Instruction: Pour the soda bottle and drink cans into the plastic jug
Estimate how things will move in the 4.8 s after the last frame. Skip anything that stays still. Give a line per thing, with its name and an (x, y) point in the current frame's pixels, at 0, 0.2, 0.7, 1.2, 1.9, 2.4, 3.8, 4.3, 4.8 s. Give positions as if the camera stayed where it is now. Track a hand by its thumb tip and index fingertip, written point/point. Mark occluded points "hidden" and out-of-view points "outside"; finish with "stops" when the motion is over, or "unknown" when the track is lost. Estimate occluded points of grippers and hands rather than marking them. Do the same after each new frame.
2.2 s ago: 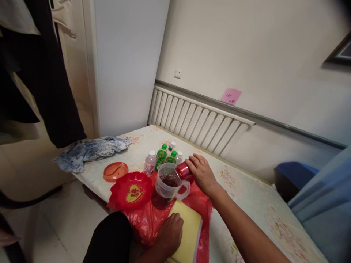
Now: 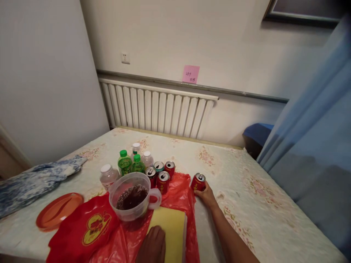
red drink can: (198, 183) (198, 186) (184, 180) (151, 180) (145, 181) (144, 181) (144, 181) (179, 171) (176, 183)
right hand: (195, 190)/(198, 179) (194, 192)/(197, 182) (184, 189)/(184, 172) (161, 180)/(150, 168) (153, 176)/(143, 169) (152, 175)/(142, 170) (153, 178)/(143, 170) (175, 179)/(178, 169) (174, 190)/(177, 181)

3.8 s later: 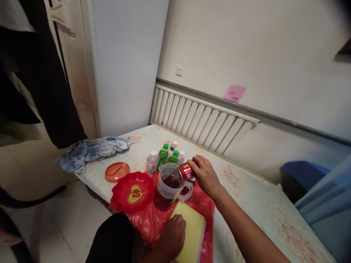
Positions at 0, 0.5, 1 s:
red drink can: (186, 170) (209, 175) (202, 185)
right hand: (193, 170)/(188, 161) (205, 180)/(208, 174) (199, 190)/(202, 184)

